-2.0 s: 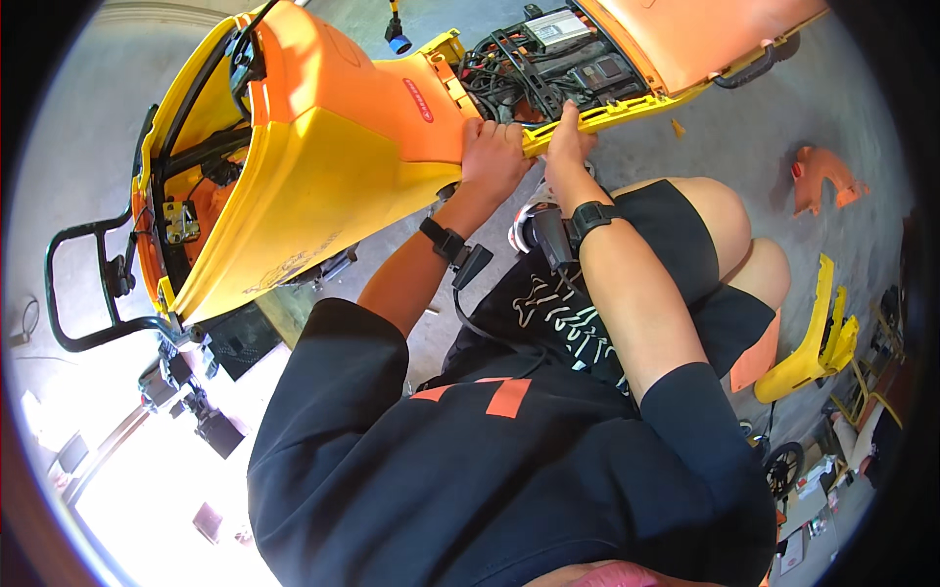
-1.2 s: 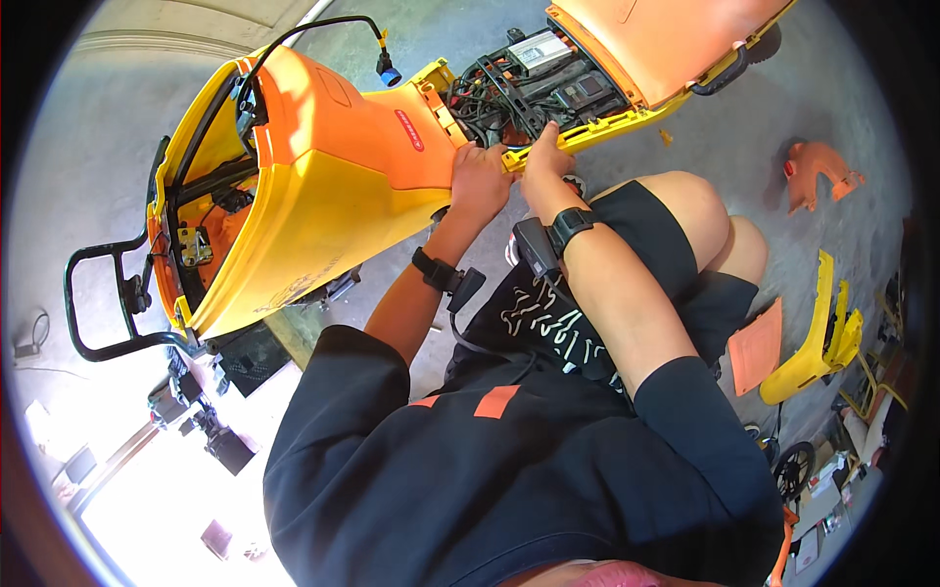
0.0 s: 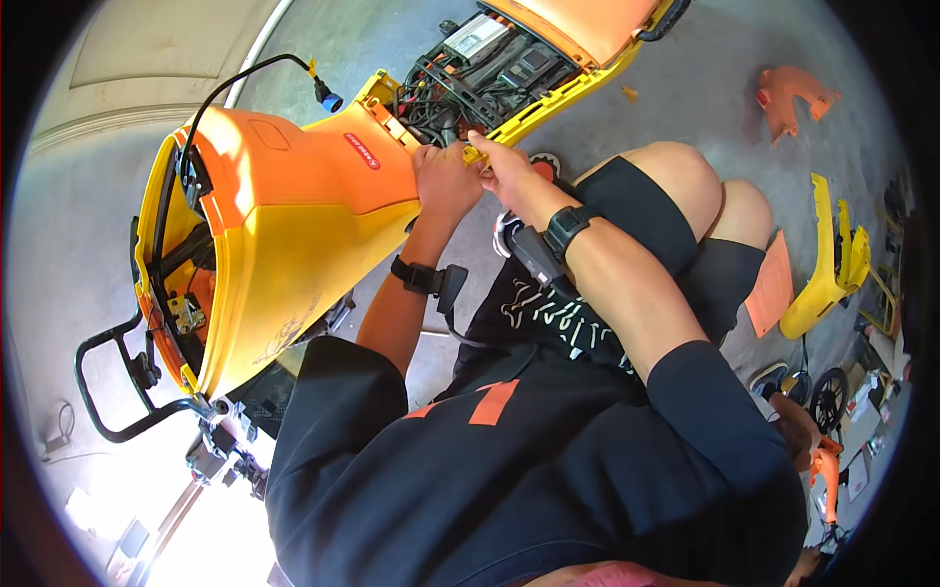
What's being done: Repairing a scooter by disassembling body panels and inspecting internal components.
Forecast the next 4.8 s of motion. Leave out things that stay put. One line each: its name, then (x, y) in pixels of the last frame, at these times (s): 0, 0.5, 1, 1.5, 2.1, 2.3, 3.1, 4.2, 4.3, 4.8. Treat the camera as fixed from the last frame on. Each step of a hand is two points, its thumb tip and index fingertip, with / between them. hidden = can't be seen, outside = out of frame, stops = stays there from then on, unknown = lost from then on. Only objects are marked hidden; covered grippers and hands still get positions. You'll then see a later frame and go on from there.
left hand: (480, 164)/(464, 149) (482, 167)/(464, 147) (475, 160)/(461, 157) (478, 162)/(464, 150) (475, 160)/(465, 150) (476, 166)/(463, 150) (484, 167)/(462, 144) (487, 162)/(466, 127) (475, 165)/(454, 131) (462, 188)/(453, 155)
right hand: (469, 135)/(470, 146) (471, 134)/(471, 142) (462, 138)/(468, 148) (477, 141)/(472, 157) (475, 136)/(473, 154) (475, 137)/(476, 156) (793, 560)/(775, 553) (655, 217)/(647, 204) (611, 261)/(604, 240) (544, 328)/(534, 324)

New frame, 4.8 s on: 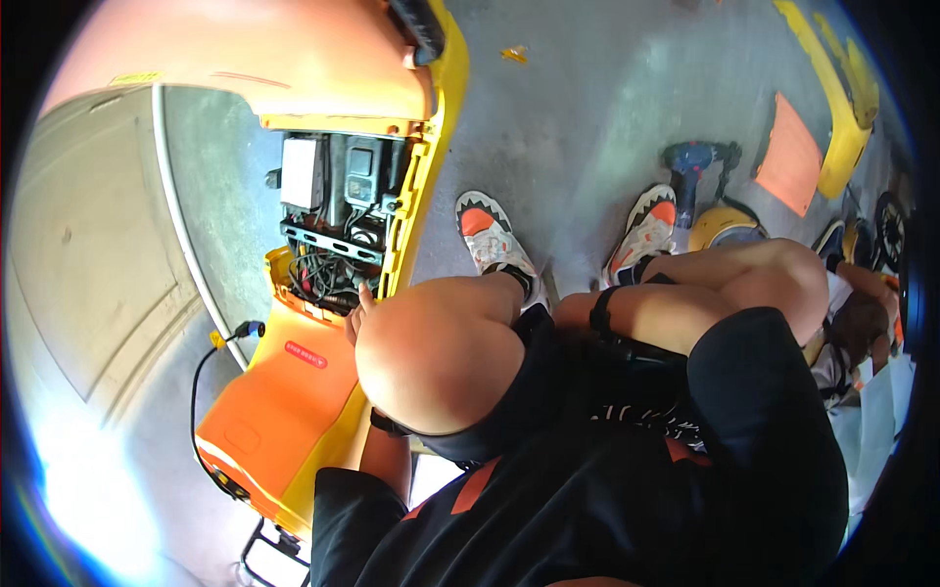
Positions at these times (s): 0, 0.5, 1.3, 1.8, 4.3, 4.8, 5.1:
left hand: (406, 303)/(376, 284) (392, 296)/(360, 283) (385, 296)/(360, 292) (379, 275)/(355, 273) (356, 275)/(344, 277) (353, 271)/(349, 263) (362, 283)/(358, 283)
right hand: (564, 349)/(557, 342) (582, 401)/(562, 390) (566, 333)/(571, 327) (556, 241)/(549, 230) (703, 228)/(699, 222) stops

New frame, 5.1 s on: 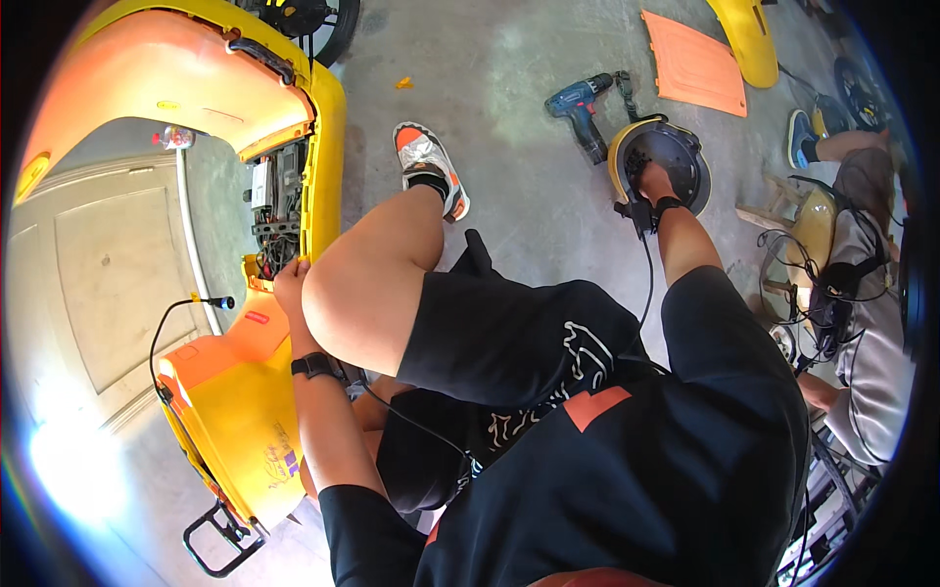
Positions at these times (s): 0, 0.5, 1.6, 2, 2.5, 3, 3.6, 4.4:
left hand: (306, 263)/(305, 267) (304, 259)/(303, 252) (313, 245)/(306, 245) (314, 242)/(313, 247) (312, 243)/(313, 243) (317, 247)/(317, 248) stops
right hand: (642, 178)/(645, 173) (653, 141)/(648, 142) (304, 228)/(309, 223) (319, 224)/(324, 218) (320, 220)/(320, 214) (316, 229)/(321, 219) (300, 246)/(306, 239) (305, 249)/(310, 245)

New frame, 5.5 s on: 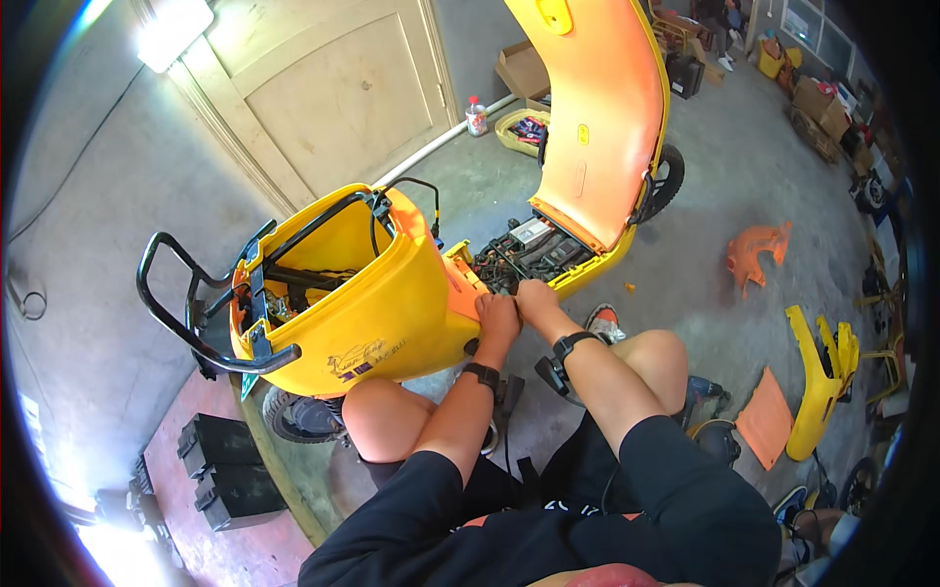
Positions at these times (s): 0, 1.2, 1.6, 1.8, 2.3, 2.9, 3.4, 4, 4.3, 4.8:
left hand: (511, 308)/(510, 306) (513, 306)/(510, 307) (510, 308)/(508, 308) (512, 306)/(510, 307) (511, 310)/(507, 309) (511, 306)/(506, 306) (512, 296)/(498, 305) (520, 312)/(506, 308) (521, 319)/(494, 296) (521, 318)/(495, 297)
right hand: (518, 297)/(521, 295) (520, 290)/(520, 293) (518, 300)/(519, 297) (517, 294)/(520, 297) (515, 299)/(515, 298) (515, 292)/(515, 295) (594, 259)/(596, 265) (687, 388)/(693, 391) (676, 401)/(687, 405) (686, 383)/(693, 385)

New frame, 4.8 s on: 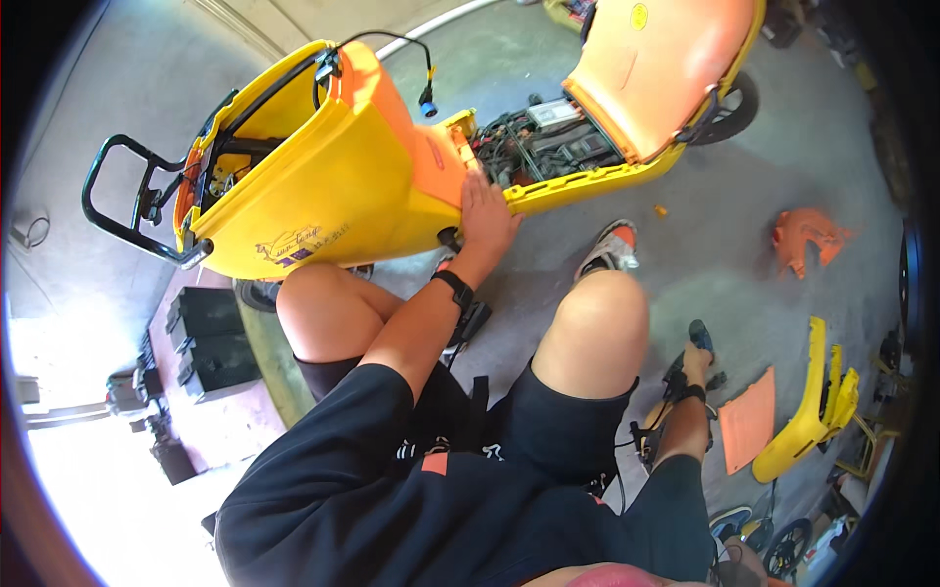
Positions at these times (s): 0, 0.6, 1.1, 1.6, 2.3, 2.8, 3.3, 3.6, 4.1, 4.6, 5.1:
blue cordless drill: (701, 342) (826, 425) (602, 203) (564, 182) (561, 183) (560, 178) (537, 169) (545, 165) (533, 156) (538, 153) (503, 167)
right hand: (690, 344)/(697, 349) (816, 438)/(832, 362) (596, 180)/(575, 192) (545, 160)/(540, 181) (541, 165)/(541, 184) (536, 166)/(539, 182) (503, 163)/(518, 172) (511, 156)/(525, 167) (499, 157)/(513, 167) (507, 154)/(519, 165) (476, 166)/(488, 175)

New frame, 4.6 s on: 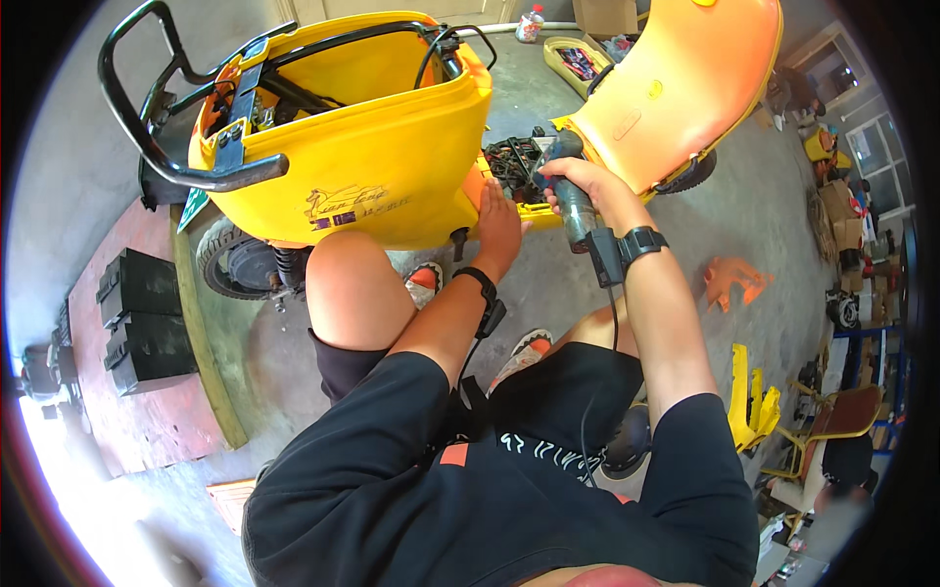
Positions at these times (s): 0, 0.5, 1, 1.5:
blue cordless drill: (567, 176) (539, 180) (552, 176) (664, 226)
right hand: (540, 170)/(544, 182) (522, 174)/(524, 184) (534, 168)/(536, 180) (654, 205)/(637, 218)

